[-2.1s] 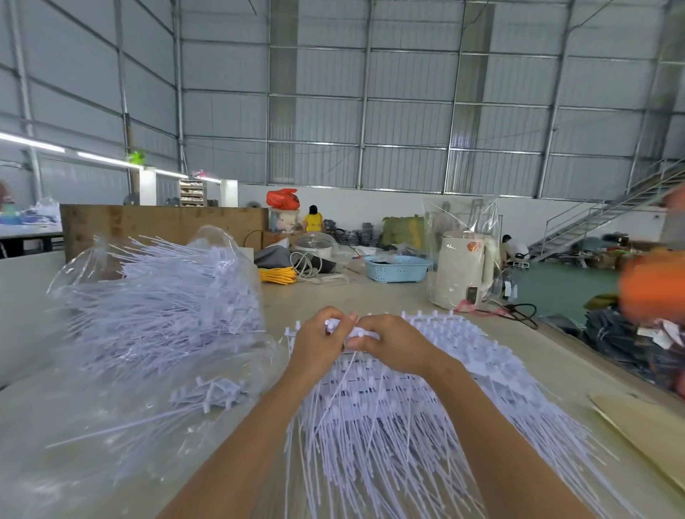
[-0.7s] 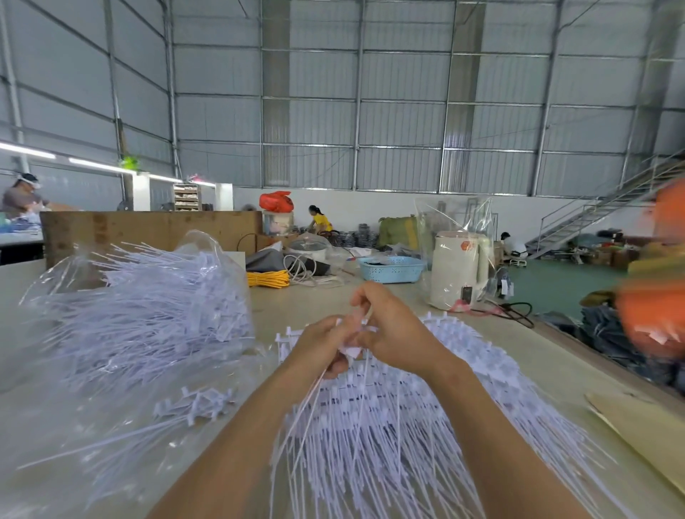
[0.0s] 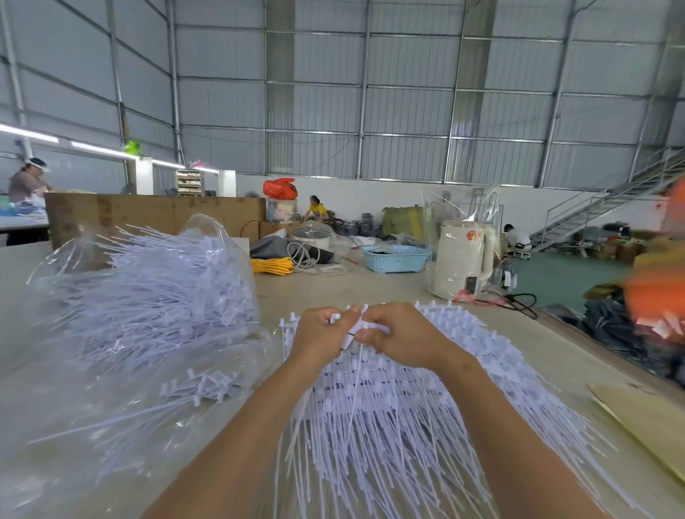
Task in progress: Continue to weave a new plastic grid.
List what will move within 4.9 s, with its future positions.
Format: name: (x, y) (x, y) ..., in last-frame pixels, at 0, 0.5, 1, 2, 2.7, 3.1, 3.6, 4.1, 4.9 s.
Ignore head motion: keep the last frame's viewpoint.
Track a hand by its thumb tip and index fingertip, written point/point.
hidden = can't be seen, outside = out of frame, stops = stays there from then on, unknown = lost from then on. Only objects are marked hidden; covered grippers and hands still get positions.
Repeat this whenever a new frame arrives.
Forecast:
white strip with hanging strings: (372, 326) (367, 339) (371, 314) (378, 332) (438, 269) (376, 314) (380, 320) (379, 326) (399, 304)
bunch of white stringed tabs: (338, 322) (334, 345) (336, 353) (348, 341) (326, 319) (337, 351) (337, 321) (338, 320) (201, 395)
left hand: (359, 302)/(349, 334) (333, 333)/(330, 344) (354, 312)/(365, 316) (365, 311)/(368, 335) (324, 287)/(335, 306) (360, 293)/(369, 314) (367, 298)/(365, 319) (366, 313)/(356, 329) (228, 378)/(223, 376)
right hand: (353, 331)/(361, 332) (353, 347)/(359, 354) (344, 320)/(361, 314) (361, 337)/(374, 343) (407, 265)/(411, 271) (338, 321)/(365, 314) (356, 330)/(358, 319) (364, 333)/(370, 331) (371, 312)/(389, 317)

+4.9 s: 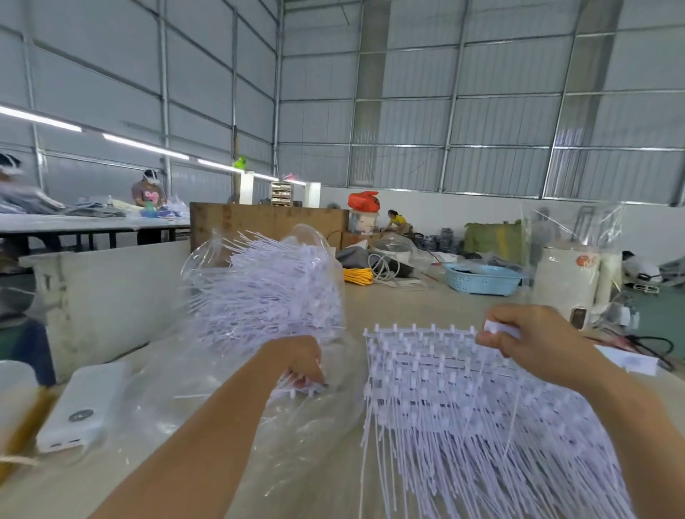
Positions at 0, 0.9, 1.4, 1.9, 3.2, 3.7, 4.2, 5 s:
white strip with hanging strings: (505, 330) (484, 333) (495, 344) (560, 294) (481, 327) (526, 297) (498, 331) (480, 326)
bunch of white stringed tabs: (300, 387) (302, 369) stops
bunch of white stringed tabs: hidden hidden hidden (448, 340) (448, 344) (442, 325) (470, 331) (456, 316)
left hand: (320, 377)/(315, 373) (514, 327)/(503, 338) (484, 322)/(477, 353) (454, 310)/(451, 313) (470, 317)/(466, 329) (459, 307)/(456, 311) (495, 314)/(491, 336) (472, 299)/(469, 320)
right hand: (472, 334)/(492, 343) (477, 338)/(495, 339) (479, 345)/(497, 356) (534, 294)/(542, 302) (467, 331)/(472, 336) (494, 313)/(492, 307) (458, 349)/(472, 293) (462, 326)/(480, 336)

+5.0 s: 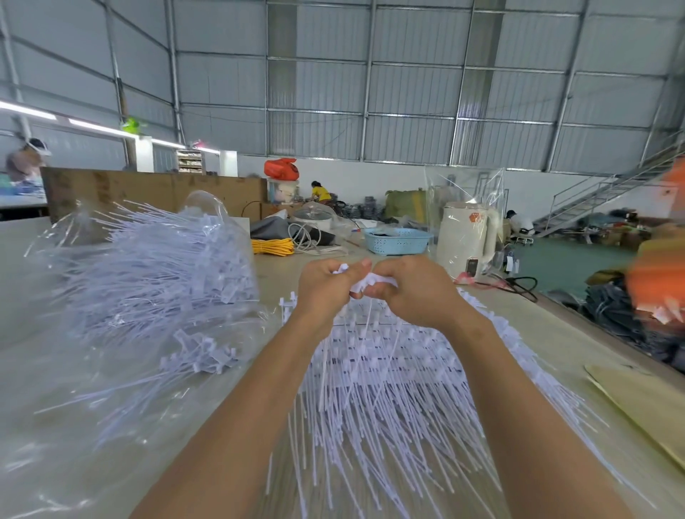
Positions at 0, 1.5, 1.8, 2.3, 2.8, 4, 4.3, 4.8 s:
white strip with hanging strings: (377, 280) (385, 269) (370, 290) (379, 286) (431, 195) hidden hidden hidden
bunch of white stringed tabs: (342, 272) (195, 349) (189, 346) (189, 346) (189, 346) hidden hidden hidden
bunch of white stringed tabs: hidden hidden hidden hidden (306, 287) (192, 347) stops
left hand: (369, 256)/(366, 276) (233, 333)/(201, 331) (384, 259)/(379, 280) (365, 262)/(358, 287) (309, 260)/(307, 284) (192, 337)/(190, 339) (163, 331)/(163, 322) (308, 311)/(303, 309)
right hand: (360, 283)/(376, 290) (360, 277)/(361, 283) (354, 304)/(355, 268) (364, 291)/(373, 296) (407, 206)/(406, 211) (361, 283)/(362, 271) (368, 317)/(369, 304) (360, 337)/(360, 323)

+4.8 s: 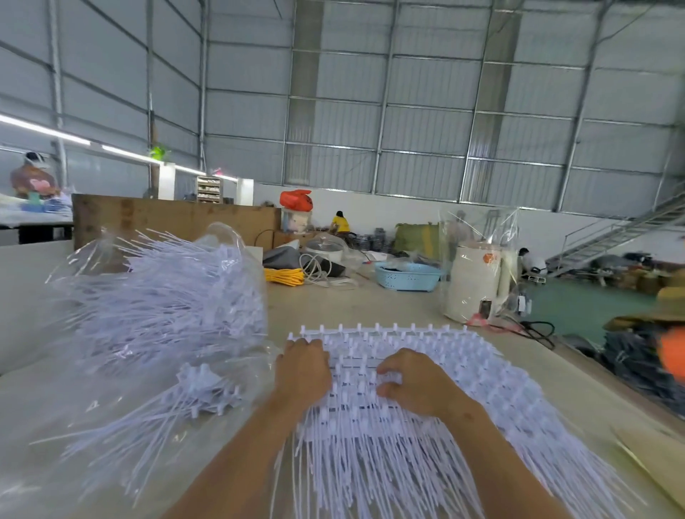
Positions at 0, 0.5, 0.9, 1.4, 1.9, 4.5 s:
white strip with hanging strings: (385, 378) (393, 330) (397, 320) (514, 357) (519, 331) (410, 307)
bunch of white stringed tabs: hidden hidden hidden hidden (313, 347) (349, 291)
left hand: (320, 350)/(315, 347) (346, 310)/(355, 303) (363, 323)/(366, 294) (383, 251)/(372, 278) (319, 321)/(314, 337) (382, 278)/(382, 301)
right hand: (375, 383)/(374, 367) (379, 334)/(393, 292) (379, 319)/(382, 309) (376, 288)/(371, 285) (388, 290)/(396, 308) (366, 312)/(384, 302)

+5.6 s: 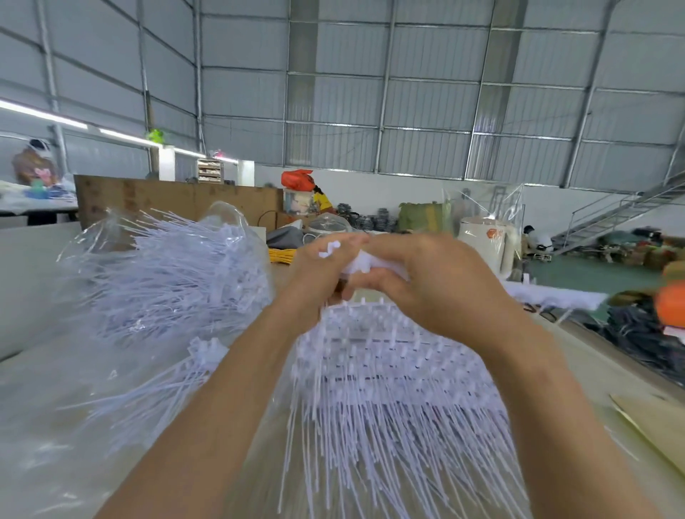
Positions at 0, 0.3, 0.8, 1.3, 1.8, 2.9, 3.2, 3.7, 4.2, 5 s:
white strip with hanging strings: (394, 268) (413, 277) (413, 283) (487, 295) (458, 250) (424, 267) (409, 287) (416, 288) (487, 297) (406, 294)
bunch of white stringed tabs: (331, 251) (366, 277) (360, 269) (347, 271) (297, 234) (199, 373) (210, 353) stops
left hand: (353, 256)/(367, 249) (391, 241)/(386, 275) (398, 253)/(388, 274) (381, 259)/(372, 279) (311, 198)/(311, 228) (241, 371)/(229, 319) (404, 255)/(410, 269) (411, 258)/(387, 291) (383, 269)/(378, 288) (384, 268)/(387, 286)
right hand: (345, 269)/(334, 275) (371, 291)/(404, 287) (380, 288)/(398, 303) (364, 283)/(378, 285) (413, 255)/(456, 275) (385, 270)/(407, 290) (369, 313)/(393, 272) (386, 289)/(382, 288) (386, 285)/(386, 290) (371, 302)/(389, 309)

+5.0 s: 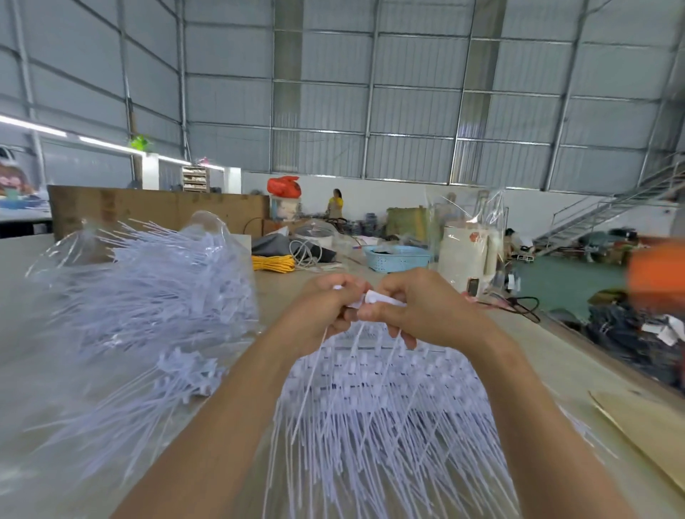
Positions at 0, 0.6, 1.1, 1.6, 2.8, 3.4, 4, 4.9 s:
white strip with hanging strings: (387, 301) (395, 294) (386, 299) (359, 279) (389, 284) (408, 261) (405, 274) (390, 301)
bunch of white stringed tabs: (340, 294) (350, 282) (345, 284) (303, 274) (339, 275) (316, 286) (183, 367) (197, 370)
left hand: (366, 275)/(369, 293) (379, 264)/(373, 292) (372, 269)/(367, 301) (320, 272)/(324, 280) (377, 252)/(371, 288) (327, 257)/(331, 276) (226, 336)/(216, 341) (427, 298)/(419, 310)
right hand: (352, 310)/(370, 316) (367, 302)/(374, 313) (361, 301)/(380, 312) (310, 284)/(337, 307) (365, 284)/(370, 309) (369, 260)/(395, 284) (374, 272)/(398, 300) (382, 326)/(391, 318)

